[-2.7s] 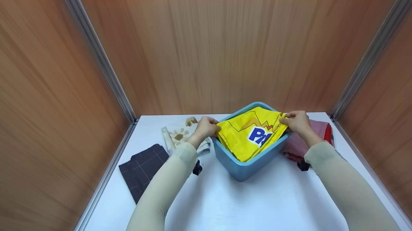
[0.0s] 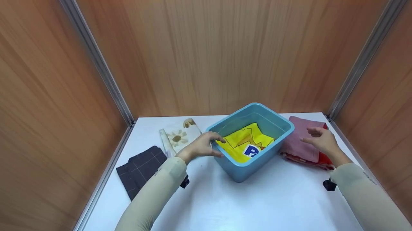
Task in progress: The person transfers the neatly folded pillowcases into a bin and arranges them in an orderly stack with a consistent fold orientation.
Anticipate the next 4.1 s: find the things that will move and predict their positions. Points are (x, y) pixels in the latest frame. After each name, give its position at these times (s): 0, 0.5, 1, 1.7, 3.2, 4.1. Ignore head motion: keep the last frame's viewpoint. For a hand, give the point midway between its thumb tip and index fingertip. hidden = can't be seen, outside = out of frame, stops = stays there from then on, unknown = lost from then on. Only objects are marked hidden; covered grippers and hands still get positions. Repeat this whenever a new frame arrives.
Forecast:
pink and red pillowcase stack: (306, 141) (306, 141) (306, 141) (307, 141) (306, 149) (302, 160)
left hand: (222, 149) (222, 153) (222, 152) (222, 153) (223, 152) (239, 169)
right hand: (301, 133) (300, 141) (298, 149) (296, 157) (298, 165) (291, 175)

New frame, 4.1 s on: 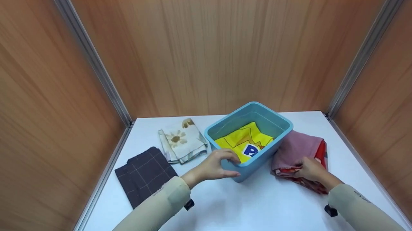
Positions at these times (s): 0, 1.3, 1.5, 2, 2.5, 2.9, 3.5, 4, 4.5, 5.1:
pink and red pillowcase stack: (301, 158) (300, 161) (300, 161) (300, 161) (300, 161) (300, 161) (300, 161) (301, 160) (301, 158) (307, 150)
left hand: (238, 169) (268, 192) (270, 191) (272, 190) (274, 182) (274, 176) (276, 177) (276, 177) (275, 176) (276, 173)
right hand: (290, 174) (296, 153) (301, 151) (310, 153) (316, 155) (317, 156) (317, 158) (315, 160) (317, 152) (319, 141)

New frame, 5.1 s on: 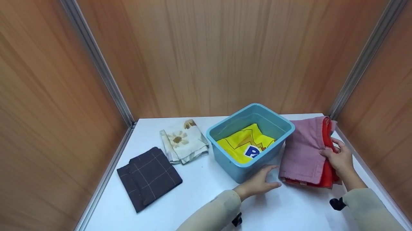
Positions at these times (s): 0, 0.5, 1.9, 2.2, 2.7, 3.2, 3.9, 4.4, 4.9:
pink and red pillowcase stack: (308, 152) (308, 155) (304, 169) (304, 172) (298, 177) (296, 181) (295, 182) (294, 185) (292, 182)
left hand: (278, 175) (278, 171) (282, 173) (283, 174) (278, 177) (277, 182) (277, 188) (276, 185) (274, 183)
right hand: (321, 143) (320, 146) (313, 162) (316, 163) (305, 157) (299, 155) (296, 151) (301, 155) (303, 155)

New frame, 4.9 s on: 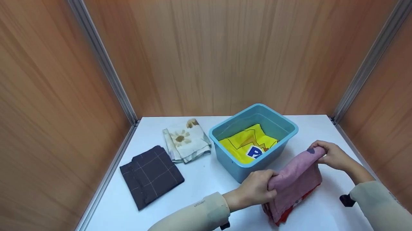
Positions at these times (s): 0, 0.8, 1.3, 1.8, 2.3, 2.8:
pink and red pillowcase stack: (294, 184) (288, 171) (286, 166) (281, 160) (273, 156) (267, 151)
left hand: (277, 184) (262, 173) (254, 164) (244, 153) (236, 143) (232, 129)
right hand: (307, 156) (308, 144) (305, 138) (300, 128) (294, 125) (289, 126)

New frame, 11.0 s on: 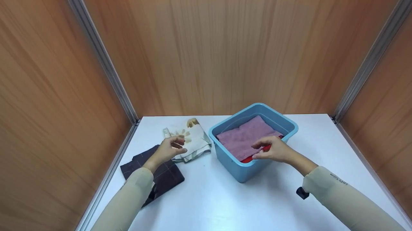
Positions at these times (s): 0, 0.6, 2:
left hand: (183, 146) (175, 165) (174, 177)
right hand: (249, 152) (249, 161) (249, 162)

